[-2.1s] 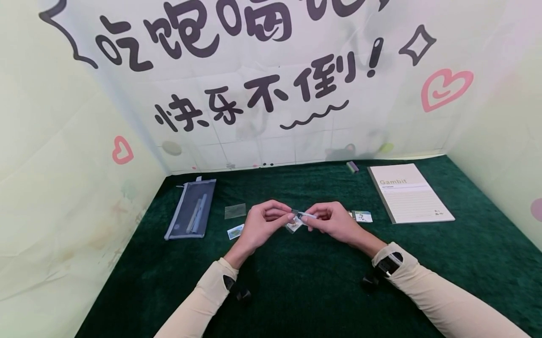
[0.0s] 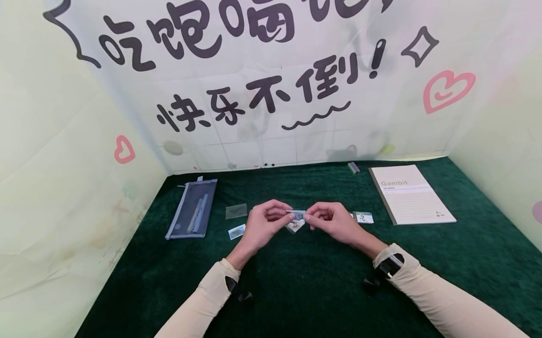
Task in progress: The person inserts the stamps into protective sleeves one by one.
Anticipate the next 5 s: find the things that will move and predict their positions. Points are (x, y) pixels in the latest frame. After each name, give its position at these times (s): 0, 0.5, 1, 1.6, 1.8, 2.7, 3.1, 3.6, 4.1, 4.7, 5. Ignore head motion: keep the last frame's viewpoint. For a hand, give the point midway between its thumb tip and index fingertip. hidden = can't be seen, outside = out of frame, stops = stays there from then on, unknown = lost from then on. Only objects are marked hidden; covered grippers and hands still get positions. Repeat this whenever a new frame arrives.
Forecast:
dark blue-gray postage stamp: (297, 215) (296, 217) (296, 218) (296, 218) (297, 218) (290, 221) (274, 220) (256, 219) (262, 219) stops
clear plastic stamp sleeve: (296, 215) (295, 217) (294, 218) (294, 218) (295, 218) (293, 221) (280, 220) (265, 219) (270, 219) (263, 220) hidden
left hand: (293, 212) (295, 215) (296, 217) (296, 216) (296, 217) (291, 218) (277, 216) (264, 215) (263, 217) (258, 209) (246, 201)
right hand: (307, 217) (305, 220) (306, 222) (306, 223) (306, 223) (300, 221) (286, 220) (274, 218) (277, 217) (264, 217) (246, 227)

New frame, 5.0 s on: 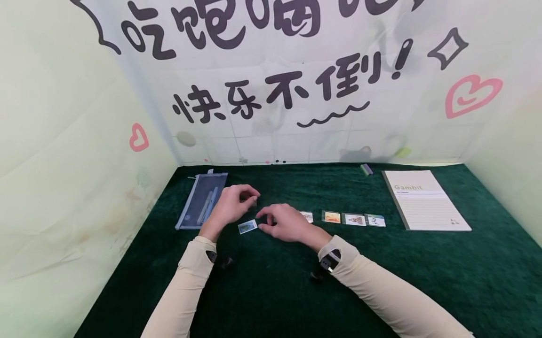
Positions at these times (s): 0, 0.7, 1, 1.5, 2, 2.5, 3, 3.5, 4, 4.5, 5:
light blue postage stamp: (247, 226) (249, 225) (248, 222) (270, 217) (311, 219) (323, 213) (324, 214) (322, 217) stops
clear plastic stamp sleeve: (252, 203) (247, 204) (248, 206) (264, 200) (300, 216) (310, 214) stops
left hand: (258, 197) (249, 203) (249, 201) (264, 200) (299, 214) (307, 216) stops
right hand: (258, 223) (252, 226) (252, 224) (274, 219) (314, 219) (325, 214) (327, 212) (325, 214) (323, 216) stops

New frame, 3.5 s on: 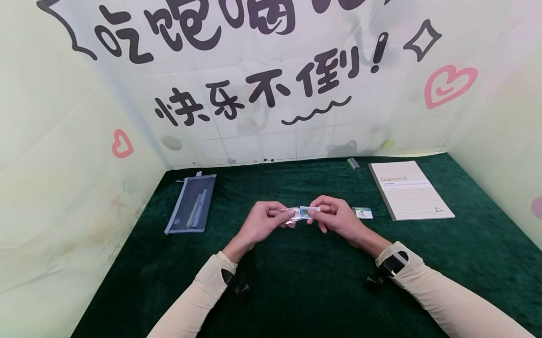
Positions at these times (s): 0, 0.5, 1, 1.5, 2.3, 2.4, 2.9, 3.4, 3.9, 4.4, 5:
light blue postage stamp: (308, 213) (306, 214) (305, 215) (305, 214) (304, 215) (302, 214) (299, 215) stops

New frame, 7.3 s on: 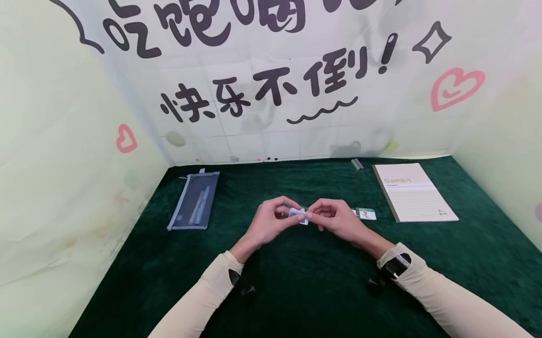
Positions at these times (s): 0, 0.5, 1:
light blue postage stamp: (298, 216) (266, 206) (244, 216)
clear plastic stamp sleeve: (296, 215) (265, 206) (244, 216)
left hand: (302, 212) (267, 201) (249, 209)
right hand: (308, 214) (271, 204) (253, 213)

